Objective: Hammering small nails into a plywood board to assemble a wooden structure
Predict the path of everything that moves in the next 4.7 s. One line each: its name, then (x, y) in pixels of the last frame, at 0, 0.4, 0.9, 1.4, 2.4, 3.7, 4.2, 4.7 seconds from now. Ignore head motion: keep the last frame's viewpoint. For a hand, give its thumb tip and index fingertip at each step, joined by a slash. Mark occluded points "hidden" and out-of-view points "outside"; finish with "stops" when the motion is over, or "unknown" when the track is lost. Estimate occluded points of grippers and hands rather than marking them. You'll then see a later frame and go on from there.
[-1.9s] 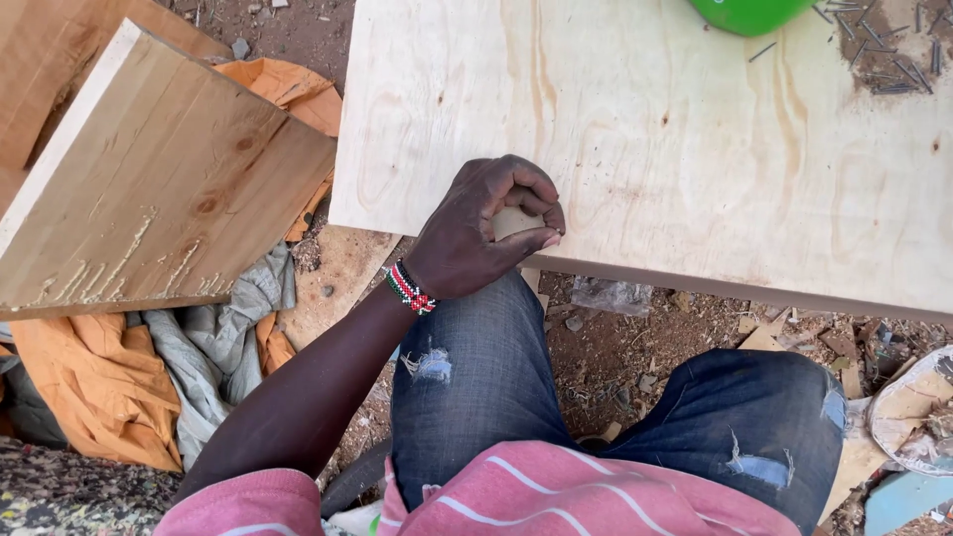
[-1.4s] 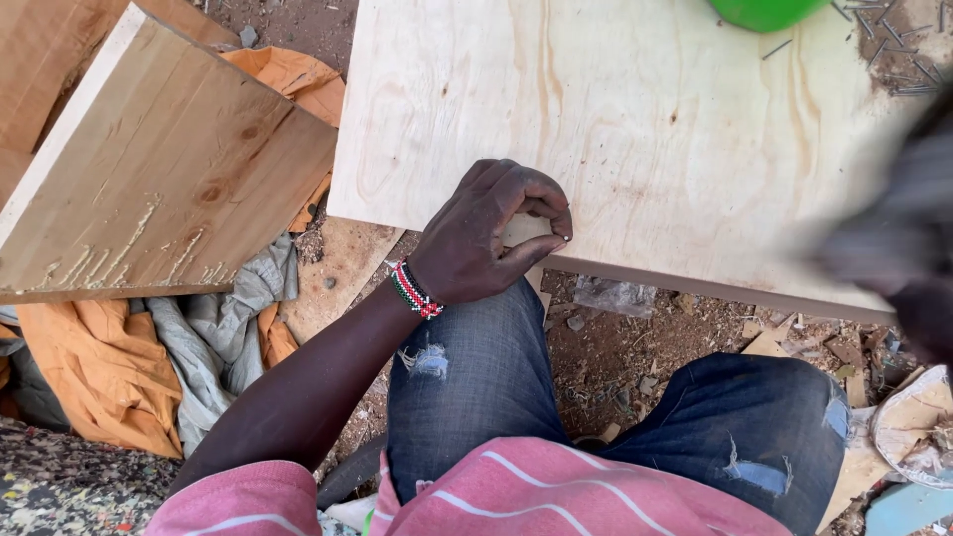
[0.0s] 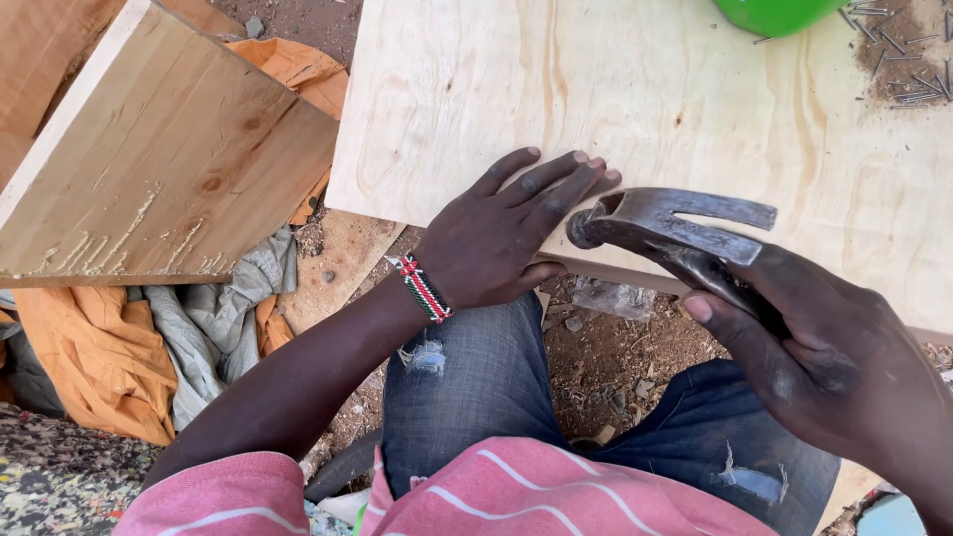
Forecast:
steel claw hammer: (688, 250) (630, 241) (694, 206) (636, 253) (628, 249) outside outside outside
small metal nail: hidden hidden hidden hidden hidden (718, 142) (755, 256) (753, 280)
left hand: (571, 270)/(600, 177) (581, 274)/(589, 173) (578, 276)/(575, 162) (579, 272)/(591, 172) (570, 269)/(585, 161) (699, 156)/(722, 142) (752, 256)/(768, 250) (748, 279)/(761, 277)
right hand: (702, 310)/(693, 272) (698, 305)/(645, 251) (713, 307)/(682, 244) (711, 315)/(659, 248) (701, 329)/(643, 262) outside outside outside

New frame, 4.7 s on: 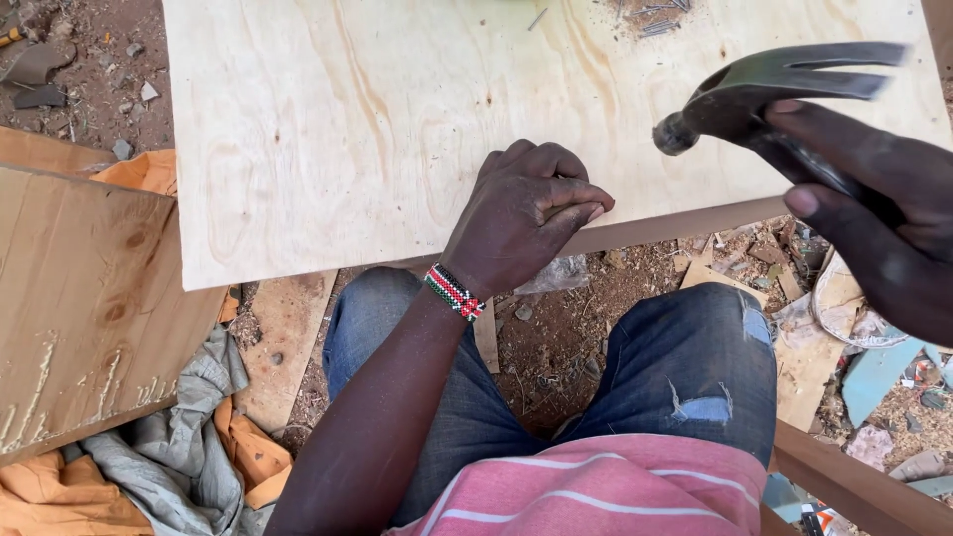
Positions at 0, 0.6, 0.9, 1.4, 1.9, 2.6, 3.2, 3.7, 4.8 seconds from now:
steel claw hammer: (767, 119) (731, 125) (708, 137) (696, 143) (773, 102) (655, 186) (643, 201) (673, 205) (859, 121)
left hand: (597, 209)/(611, 203) (597, 209)/(608, 205) (595, 206)/(607, 204) (596, 207)/(606, 206) (605, 234)/(600, 153) (595, 227)/(589, 124) (604, 229)/(590, 126) (598, 203)/(585, 97) (725, 155)/(736, 144)
right hand: (802, 192)/(785, 107) (755, 210)/(683, 138) (755, 227)/(717, 148) (750, 222)/(696, 150) (812, 203)/(780, 111) (729, 243)/(675, 175) (729, 263)/(675, 211) (758, 274)/(703, 230) (919, 185)/(877, 106)

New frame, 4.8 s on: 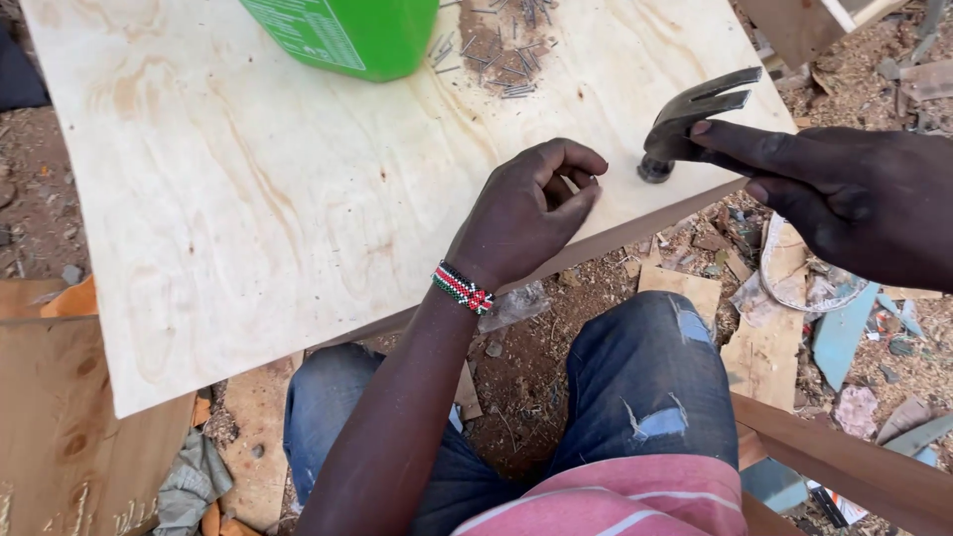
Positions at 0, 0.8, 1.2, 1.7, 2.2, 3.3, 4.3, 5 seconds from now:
steel claw hammer: (697, 137) (758, 104) (750, 126) (737, 110) (713, 152) (695, 161) (758, 93) (892, 25)
small metal nail: (596, 177) (645, 190) (651, 193) (646, 195) hidden hidden hidden hidden
left hand: (593, 188)/(600, 176) (643, 188)/(648, 189) (644, 193)/(643, 192) (639, 196)/(646, 197) (630, 230)/(643, 111) (622, 225)/(630, 105) (640, 152)/(650, 137) (737, 154)/(743, 153)
right hand: (761, 183)/(706, 122) (806, 169)/(767, 101) (817, 181)/(771, 108) (808, 182)/(761, 113) (795, 190)/(741, 124) (795, 211)/(718, 160) (826, 143)/(772, 73) outside/(932, 1)

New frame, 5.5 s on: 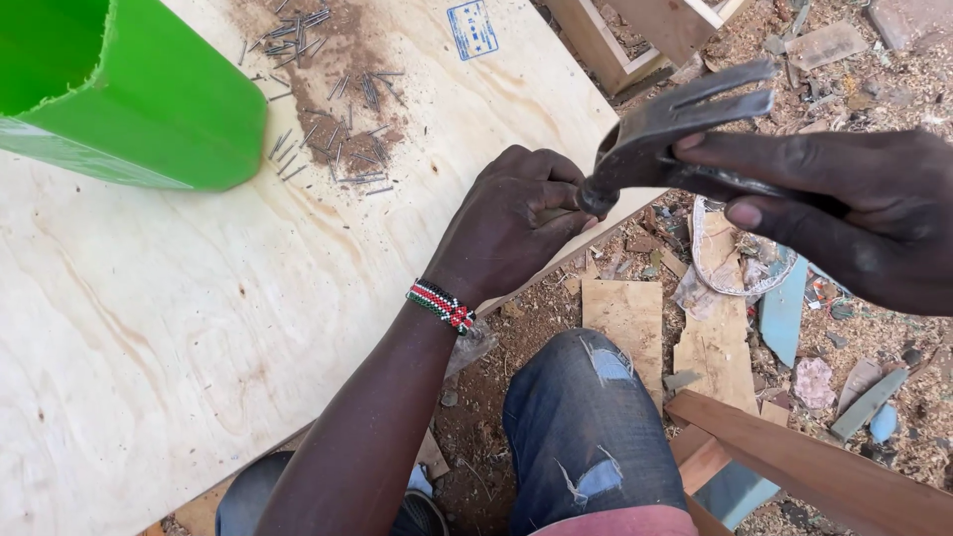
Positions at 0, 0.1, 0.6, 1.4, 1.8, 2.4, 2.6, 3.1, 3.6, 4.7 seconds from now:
steel claw hammer: (673, 153) (663, 173) (698, 97) (789, 53) (655, 203) (668, 116) (662, 120) (656, 117) (710, 79) (802, 63)
small metal nail: (599, 219) (598, 219) (597, 220) (514, 279) stops
small metal nail: hidden hidden hidden hidden hidden (379, 194) (422, 193) (536, 189) (663, 186) (662, 164)
left hand: (592, 220)/(604, 210) (589, 219)/(604, 211) (593, 221)/(598, 222) (531, 221)/(590, 173) (526, 227)/(588, 176) (376, 205)/(375, 183) (371, 190)/(372, 187) (405, 158)/(405, 148) (645, 185)/(655, 184) (653, 167)/(661, 161)
right hand: (748, 206)/(694, 137) (743, 217)/(687, 151) (766, 190)/(728, 115) (744, 188)/(662, 131) (739, 228)/(697, 206) (721, 162)/(675, 105) (722, 165)/(676, 105) (724, 176)/(668, 115) (754, 128)/(711, 52) (839, 146)/(809, 70)

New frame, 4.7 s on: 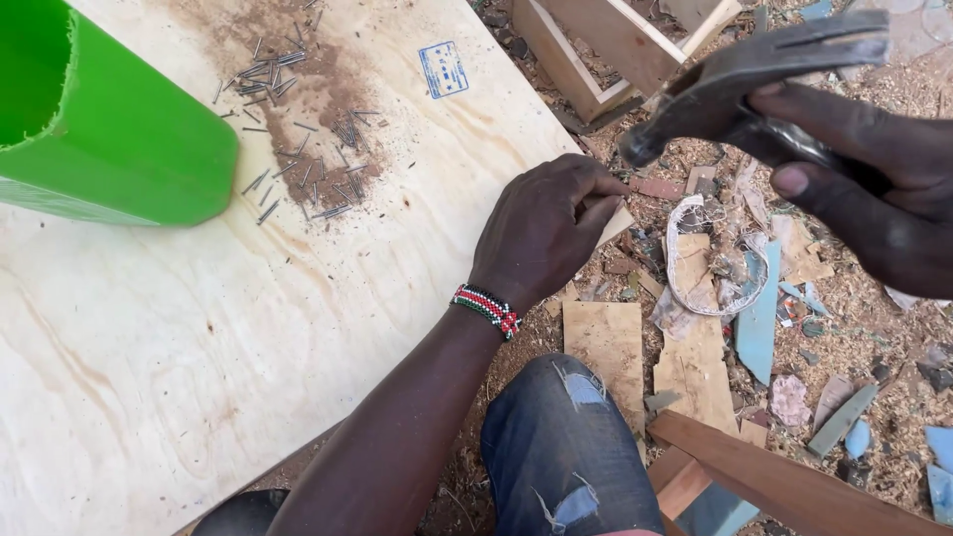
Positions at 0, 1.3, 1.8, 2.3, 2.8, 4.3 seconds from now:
steel claw hammer: (744, 104) (732, 136) (676, 188) hidden hidden (449, 341)
left hand: (615, 198)/(622, 192) (576, 205)/(613, 171) (571, 200)/(609, 152) (379, 244)/(366, 211) (353, 203)/(347, 181) (414, 361)/(430, 349)
right hand: (783, 182)/(751, 111) (762, 221)/(717, 156) (746, 220)/(704, 156) unknown

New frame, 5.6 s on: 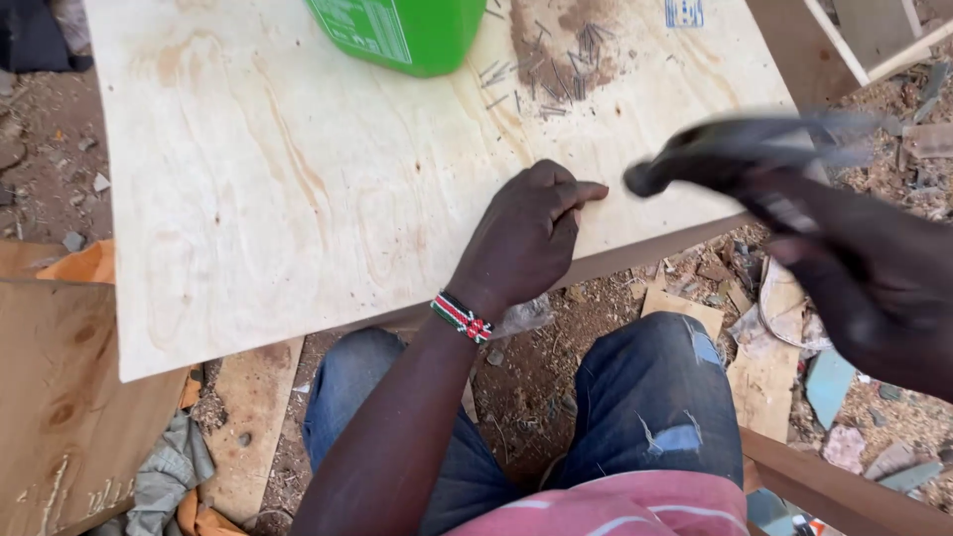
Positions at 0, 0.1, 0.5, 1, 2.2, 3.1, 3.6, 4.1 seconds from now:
steel claw hammer: (737, 164) (741, 175) (727, 146) (734, 140) (547, 198) (483, 276) (507, 218) (490, 276)
left hand: (573, 214)/(604, 191) (571, 213)/(603, 190) (503, 165)/(507, 143) (499, 102)/(499, 99) (441, 289)/(445, 286) (445, 314)/(435, 244) (433, 322)/(404, 220) (420, 314)/(405, 221)
right hand: (736, 260)/(684, 192) (744, 264)/(707, 205) (775, 214)/(740, 148) (782, 195)/(747, 130) (599, 290)/(557, 209) (572, 310)/(497, 259) (527, 298)/(472, 239) (593, 313)/(522, 286)

